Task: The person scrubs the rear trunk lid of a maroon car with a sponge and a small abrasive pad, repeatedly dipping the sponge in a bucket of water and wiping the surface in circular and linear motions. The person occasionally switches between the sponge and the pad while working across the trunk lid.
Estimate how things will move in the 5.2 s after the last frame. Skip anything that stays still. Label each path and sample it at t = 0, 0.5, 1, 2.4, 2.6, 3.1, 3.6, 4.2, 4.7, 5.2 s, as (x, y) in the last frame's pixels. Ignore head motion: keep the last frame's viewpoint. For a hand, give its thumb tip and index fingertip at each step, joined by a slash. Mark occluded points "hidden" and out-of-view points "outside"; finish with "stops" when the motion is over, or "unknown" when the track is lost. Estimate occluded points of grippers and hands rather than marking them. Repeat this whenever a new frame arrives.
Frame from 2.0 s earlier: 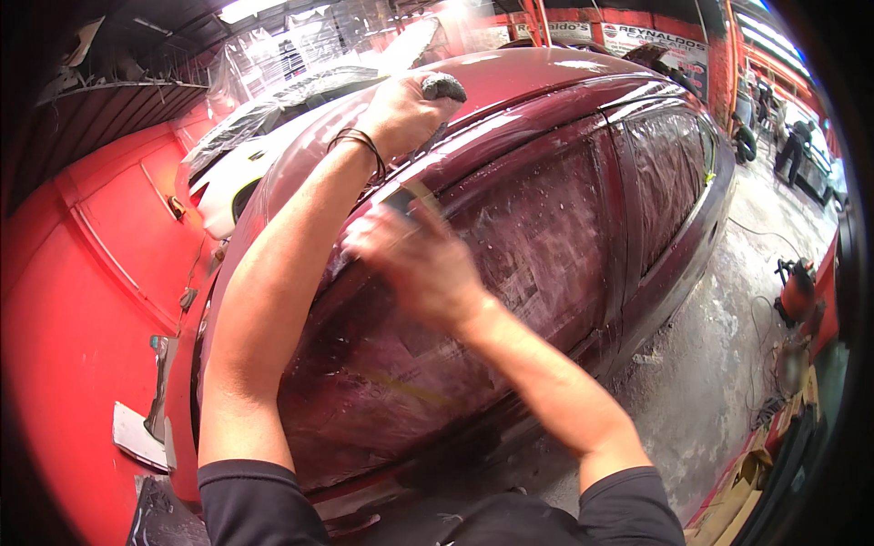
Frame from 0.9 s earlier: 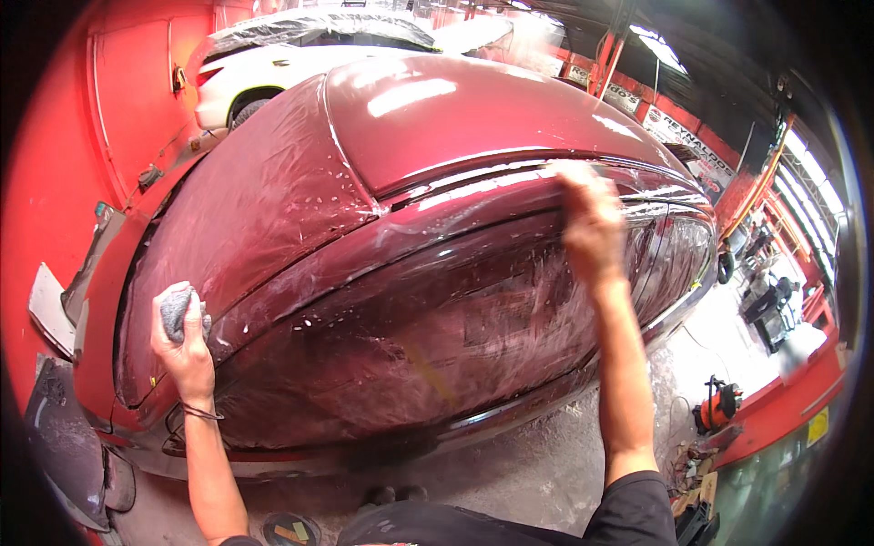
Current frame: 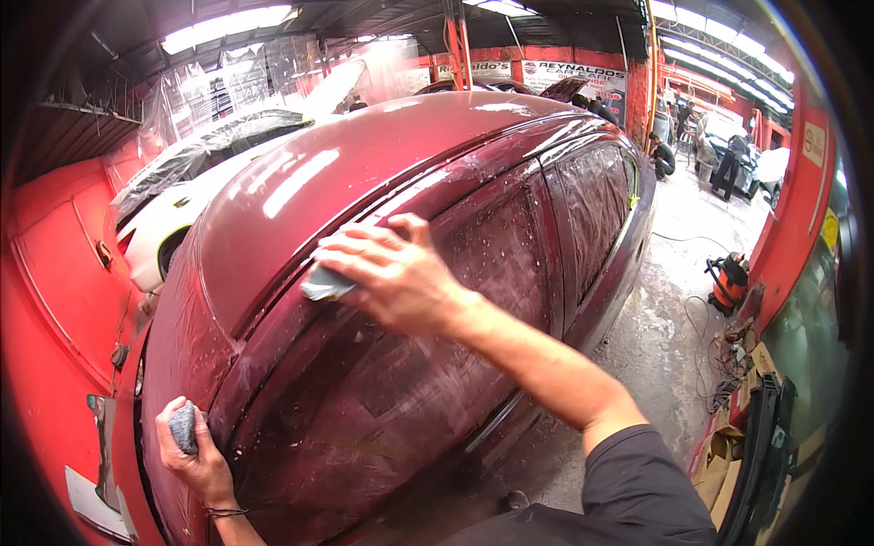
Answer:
grey wadded wet cloth: (183, 427) (174, 435) (156, 468) (151, 463) (147, 461) (146, 457) (144, 469) (154, 462) (162, 453) (163, 487)
yellow sanding block with grey sandpaper: (329, 280) (356, 259) (470, 162) (385, 245) (529, 133) (535, 127) (504, 161) (482, 174) (476, 179) (372, 222)
left hand: (188, 414)/(180, 407) (178, 425)/(170, 420) (157, 446)/(155, 447) (152, 447)/(150, 448) (150, 447)/(142, 446) (146, 442)/(140, 443) (147, 449)/(138, 450) (153, 444)/(152, 445) (161, 438)/(159, 440) (165, 468)/(161, 469)
right hand: (359, 277)/(343, 242) (397, 253)/(378, 232) (493, 174)/(482, 153) (422, 244)/(402, 220) (523, 155)/(513, 137) (535, 148)/(532, 130) (522, 170)/(519, 147) (490, 194)/(477, 168) (468, 206)/(457, 180) (381, 251)/(361, 223)

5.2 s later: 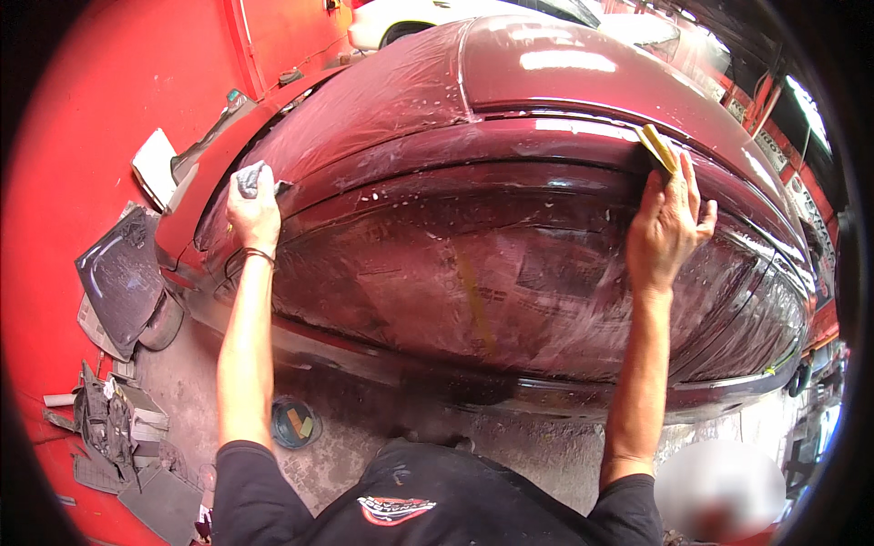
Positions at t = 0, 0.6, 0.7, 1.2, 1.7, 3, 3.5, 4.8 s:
grey wadded wet cloth: (250, 180) (246, 190) (245, 191) (248, 195) (242, 197) (238, 194) (234, 195) (242, 188)
yellow sanding block with grey sandpaper: (658, 149) (348, 205) (347, 205) (464, 151) (598, 127) (564, 133) (545, 143) (465, 188)
left hand: (269, 167)/(264, 166) (259, 177)/(254, 178) (258, 178)/(253, 180) (260, 182)/(257, 184) (254, 184)/(253, 186) (249, 182)/(248, 184) (248, 183)/(246, 185) (254, 177)/(251, 178)
right hand: (645, 174)/(649, 140) (396, 209)/(380, 179) (391, 211)/(372, 183) (494, 176)/(479, 139) (604, 166)/(599, 129) (597, 169)/(589, 134) (571, 171)/(573, 138) (519, 210)/(518, 170)

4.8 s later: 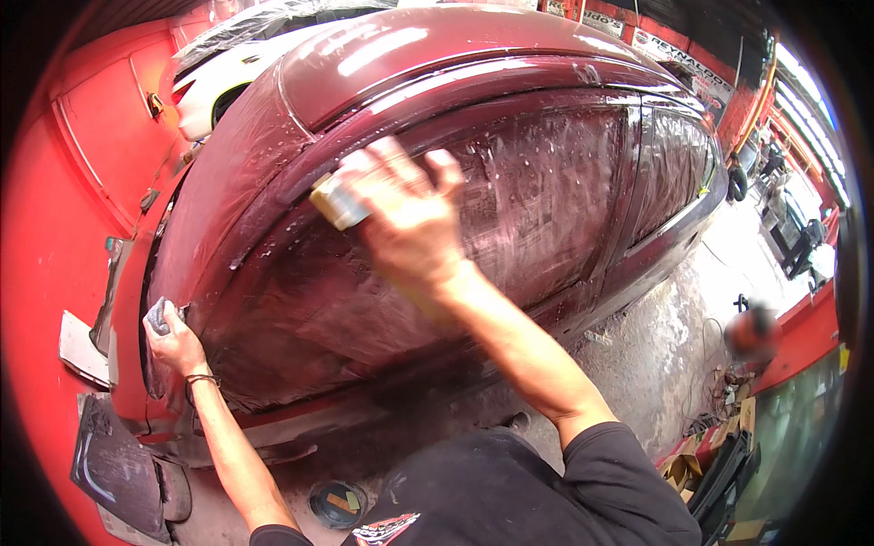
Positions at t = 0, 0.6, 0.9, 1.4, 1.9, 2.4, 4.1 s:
grey wadded wet cloth: (158, 317) (146, 327) (145, 244) (388, 49) (611, 31) (631, 51) hidden
yellow sanding block with grey sandpaper: (339, 201) (432, 141) (457, 111) (549, 74) (591, 82) (578, 106) (589, 55)
left hand: (163, 301)/(162, 304) (153, 308)/(151, 306) (166, 234)/(157, 221) (412, 70)/(416, 46) (618, 53)/(604, 48) (634, 66)/(609, 50) (412, 513)/(415, 512)
right hand: (395, 191)/(375, 158) (465, 154)/(446, 123) (497, 131)/(494, 94) (571, 93)/(569, 66) (599, 102)/(593, 73) (601, 124)/(598, 96) (586, 69)/(572, 55)

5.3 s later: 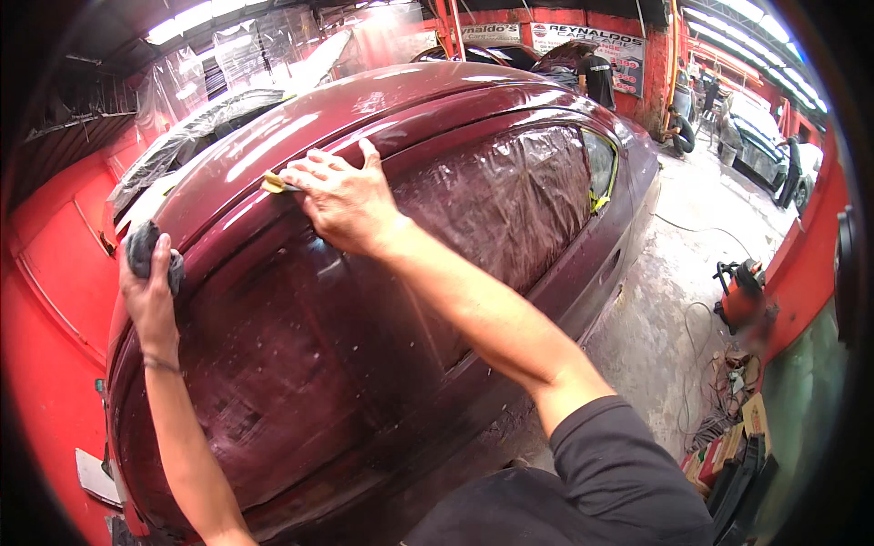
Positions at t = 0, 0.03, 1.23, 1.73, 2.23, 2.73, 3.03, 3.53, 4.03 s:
grey wadded wet cloth: (145, 251) (148, 241) (156, 234) (230, 171) (192, 194) (195, 195) (151, 235) (157, 229) (166, 223)
yellow sanding block with grey sandpaper: (280, 183) (291, 174) (476, 80) (519, 78) (574, 88) (560, 83) (505, 85) (441, 102) (434, 136)
left hand: (158, 243)/(151, 228) (164, 231)/(158, 219) (168, 222)/(161, 216) (244, 166)/(234, 160) (203, 186)/(198, 180) (207, 188)/(200, 184) (162, 230)/(156, 217) (168, 223)/(160, 213) (177, 217)/(168, 208)
right hand: (317, 190)/(300, 166) (323, 187)/(303, 164) (486, 98)/(481, 82) (525, 91)/(520, 79) (577, 96)/(574, 90) (563, 92)/(559, 87) (515, 99)/(508, 90) (463, 116)/(452, 108) (455, 148)/(438, 128)

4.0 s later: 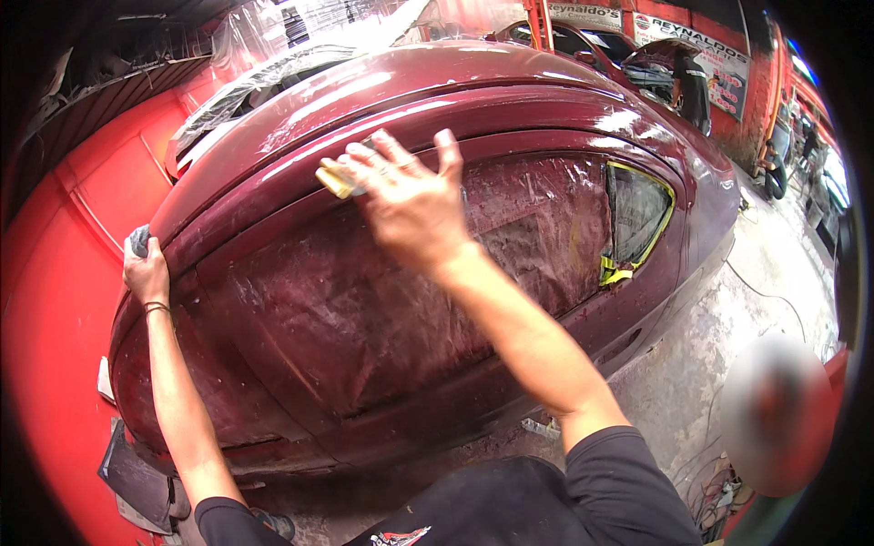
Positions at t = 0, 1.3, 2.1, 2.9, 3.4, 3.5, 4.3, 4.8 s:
grey wadded wet cloth: (141, 242) (151, 232) (150, 236) (148, 235) (147, 237) (140, 237) (469, 36) (475, 33)
yellow sanding block with grey sandpaper: (340, 177) (534, 74) (444, 92) (242, 200) (361, 116) (256, 183) (560, 81) (557, 83)
left hand: (148, 236)/(144, 227) (160, 226)/(154, 220) (158, 233)/(153, 224) (156, 229)/(152, 222) (156, 227)/(150, 225) (152, 224)/(151, 226) (504, 56)/(478, 63) (495, 57)/(468, 66)
right hand: (370, 192)/(351, 164) (527, 94)/(532, 80) (452, 114)/(442, 95) (266, 203)/(262, 190) (376, 143)/(380, 134) (278, 197)/(270, 180) (560, 107)/(567, 82) (564, 103)/(570, 87)

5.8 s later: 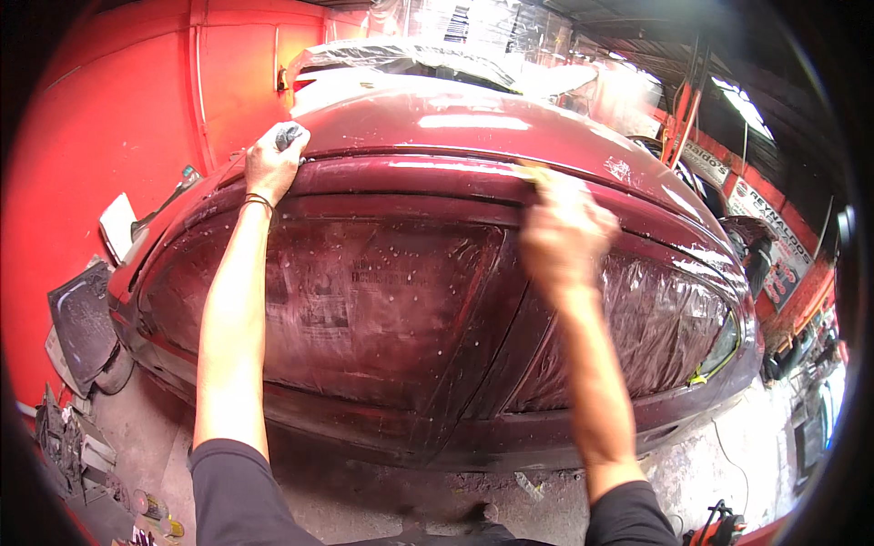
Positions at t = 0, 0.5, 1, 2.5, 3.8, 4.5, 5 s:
grey wadded wet cloth: (287, 136) (303, 147) (281, 150) (266, 175) (566, 502) (681, 252) (352, 112)
yellow sanding block with grey sandpaper: (534, 175) (678, 206) (551, 230) (485, 355) (510, 410) (424, 205) (300, 207)
left hand: (302, 134)/(296, 131) (315, 144)/(310, 139) (295, 143)/(291, 138) (277, 164)/(280, 155) (515, 411)/(514, 398) (413, 219)/(437, 191) (303, 217)/(312, 190)
right hand: (544, 204)/(537, 176) (668, 219)/(682, 206) (563, 249)/(545, 215) (494, 378)/(486, 346) (581, 477)/(561, 483) (674, 235)/(661, 209) (328, 139)/(366, 132)

